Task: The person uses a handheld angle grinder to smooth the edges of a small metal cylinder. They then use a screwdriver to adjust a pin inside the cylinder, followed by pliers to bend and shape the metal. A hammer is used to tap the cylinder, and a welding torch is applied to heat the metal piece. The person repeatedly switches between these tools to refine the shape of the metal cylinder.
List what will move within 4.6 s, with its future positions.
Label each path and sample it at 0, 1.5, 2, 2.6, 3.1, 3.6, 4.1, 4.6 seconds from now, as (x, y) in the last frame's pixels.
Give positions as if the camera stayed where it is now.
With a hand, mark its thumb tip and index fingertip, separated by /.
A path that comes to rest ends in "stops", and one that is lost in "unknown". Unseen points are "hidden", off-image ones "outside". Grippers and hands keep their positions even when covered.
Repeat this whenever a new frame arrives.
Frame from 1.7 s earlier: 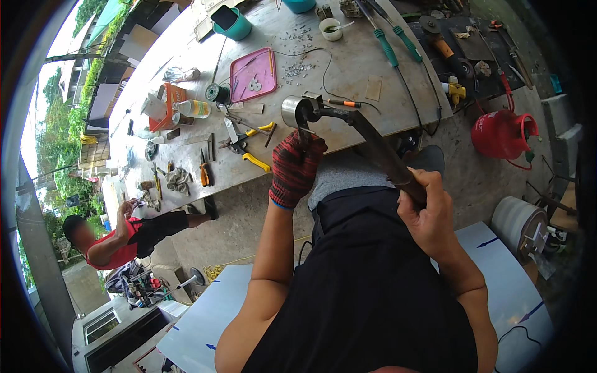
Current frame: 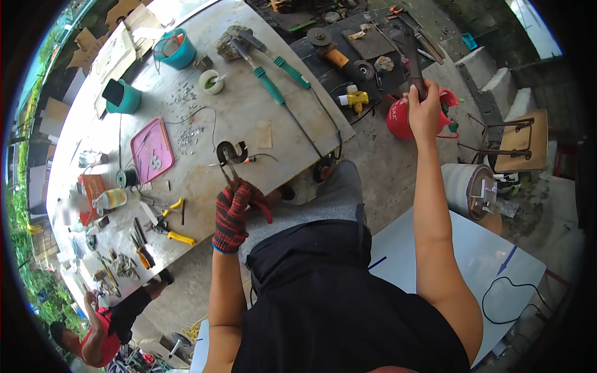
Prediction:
curved S-shaped metal piece: (230, 152) (262, 91) (258, 98) (258, 104) (266, 104) (226, 178) (218, 193) (218, 192)
red-handled pliers: (237, 185) (267, 115) (265, 125) (264, 130) (270, 137) (240, 200) (240, 204) (262, 217)
hammer-shaped soldering iron with brown handle: (413, 62) (377, 27) (375, 25) (378, 30) (378, 30) hidden hidden hidden
left hand: (244, 183)/(257, 194) (279, 109)/(289, 130) (275, 119)/(283, 138) (274, 124)/(281, 143) (280, 133)/(287, 147) (241, 197)/(255, 206) (236, 199)/(255, 200) (252, 217)/(270, 211)
right hand: (412, 87)/(417, 83) (383, 44)/(388, 37) (382, 43)/(385, 37) (380, 44)/(387, 35) (373, 49)/(378, 42) (308, 189)/(305, 178) (291, 218)/(287, 206) (275, 231)/(270, 227)

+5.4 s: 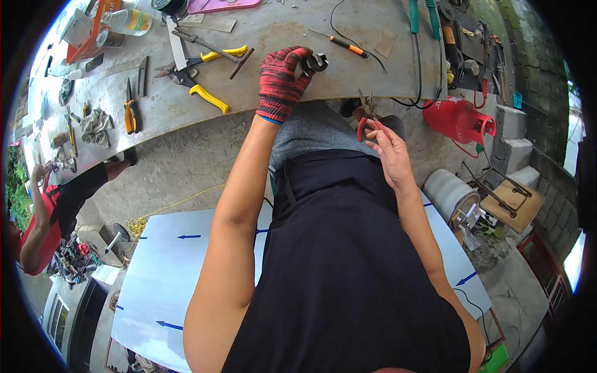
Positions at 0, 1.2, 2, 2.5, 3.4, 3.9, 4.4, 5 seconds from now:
curved S-shaped metal piece: (315, 63) (342, 90) (369, 114) (375, 114) (387, 119) (344, 87) (352, 93) (358, 100)
red-handled pliers: (369, 118) (391, 131) (381, 159) (386, 161) (381, 153) (353, 132) (355, 138) (358, 141)
left hand: (310, 70)/(307, 52) (349, 111)/(339, 74) (359, 141)/(362, 93) (358, 132)/(369, 91) (357, 121)/(388, 96) (324, 98)/(332, 67) (326, 104)/(339, 69) (331, 106)/(346, 74)
right hand: (380, 131)/(369, 124) (414, 150)/(393, 164) (419, 159)/(386, 185) (421, 164)/(391, 189) (410, 156)/(388, 185) (381, 132)/(364, 163) (386, 141)/(365, 171) (387, 145)/(370, 177)

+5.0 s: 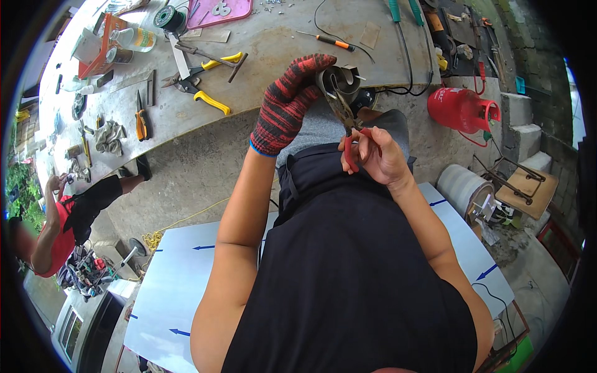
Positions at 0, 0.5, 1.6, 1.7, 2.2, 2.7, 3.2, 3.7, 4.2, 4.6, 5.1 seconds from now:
curved S-shaped metal piece: (338, 81) (333, 72) (337, 81) (336, 82) (316, 83) (283, 76) (266, 69) (259, 59) (254, 55) (260, 47) (275, 48)
red-handled pliers: (350, 126) (346, 116) (326, 114) (324, 113) (309, 112) (281, 102) (267, 95) (262, 86) (258, 82) (265, 76) (277, 79)
thin metal applicator strip: hidden hidden hidden hidden hidden outside outside outside outside outside (375, 48)
left hand: (318, 94)/(326, 61) (373, 128)/(375, 114) (346, 116)/(337, 108) (346, 116)/(336, 106) (323, 112)/(320, 107) (296, 101)/(288, 105) (283, 93)/(279, 97) (277, 84)/(275, 89) (275, 81)/(271, 88) (282, 75)/(280, 83) (295, 75)/(291, 87)
right hand: (379, 126)/(367, 160) (376, 115)/(345, 122) (385, 92)/(355, 66) (385, 93)/(350, 62) (385, 69)/(354, 46) (420, 11)/(417, 6) outside outside outside (422, 6)/outside (421, 78)/(424, 65)

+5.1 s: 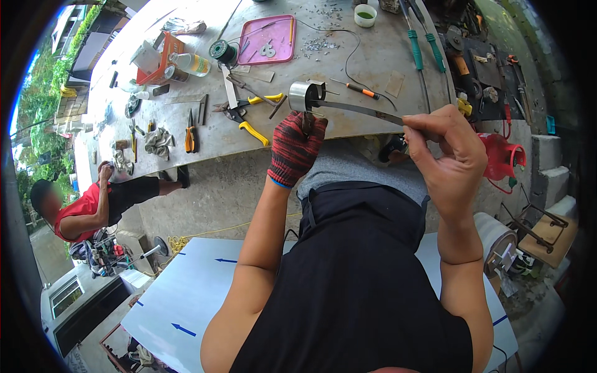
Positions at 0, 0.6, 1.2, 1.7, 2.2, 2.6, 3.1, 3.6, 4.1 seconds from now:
curved S-shaped metal piece: (307, 96) (308, 98) (298, 101) (291, 100) (289, 89) (288, 101) (301, 105) (308, 109) (311, 109)
red-handled pliers: (307, 122) (308, 125) (299, 126) (293, 125) (293, 115) (291, 127) (302, 130) (305, 134) (306, 135)
thin metal applicator strip: (362, 110) (360, 115) (395, 13) (376, 16) (379, 17) (379, 17) (379, 17) hidden hidden
green-handled soldering iron: (429, 35) (429, 35) (429, 35) (429, 35) (435, 26) (419, 77) (396, 154) stops
left hand: (321, 121)/(319, 131) (321, 123)/(318, 130) (312, 125)/(309, 130) (311, 122)/(310, 130) (308, 115)/(307, 121) (306, 123)/(301, 131) (316, 129)/(308, 133) (318, 133)/(309, 138) (319, 135)/(308, 139)
right hand: (411, 130)/(410, 119) (410, 134)/(409, 122) (408, 18)/(409, 14) (385, 12)/(388, 11) (432, 49)/(438, 43) (462, 120)/(463, 103) (448, 190)/(449, 169) (450, 195)/(450, 172) (451, 198)/(450, 174)

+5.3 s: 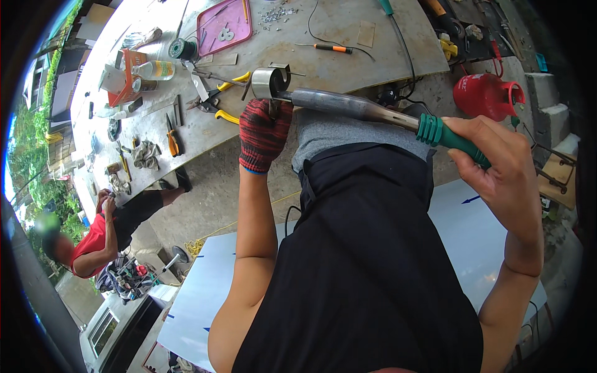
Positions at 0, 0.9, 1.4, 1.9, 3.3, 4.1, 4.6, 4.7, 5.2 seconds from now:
curved S-shaped metal piece: (271, 81) (274, 81) (272, 80) (275, 81) (278, 83) (287, 81) stops
green-handled soldering iron: (382, 115) (385, 113) (385, 114) (382, 116) (391, 123) (395, 117) stops
left hand: (289, 104)/(279, 114) (292, 104)/(282, 116) (292, 103)/(282, 117) (294, 107)/(284, 118) (296, 109)/(283, 118) (303, 107)/(292, 117) stops
right hand: (457, 152)/(453, 124) (467, 157)/(455, 121) (464, 160)/(459, 123) (463, 157)/(457, 123) (470, 167)/(461, 133) (474, 159)/(463, 123) (474, 164)/(464, 126) stops

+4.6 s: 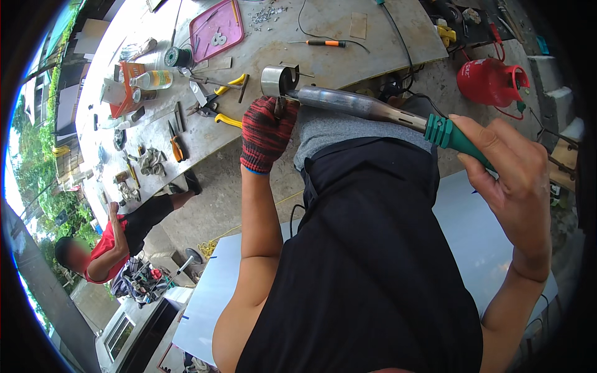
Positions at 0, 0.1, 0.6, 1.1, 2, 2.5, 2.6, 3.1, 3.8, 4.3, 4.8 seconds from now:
green-handled soldering iron: (387, 113) (387, 114) (388, 113) (389, 114) (390, 110) (389, 115) (389, 115) (393, 115) (397, 116) stops

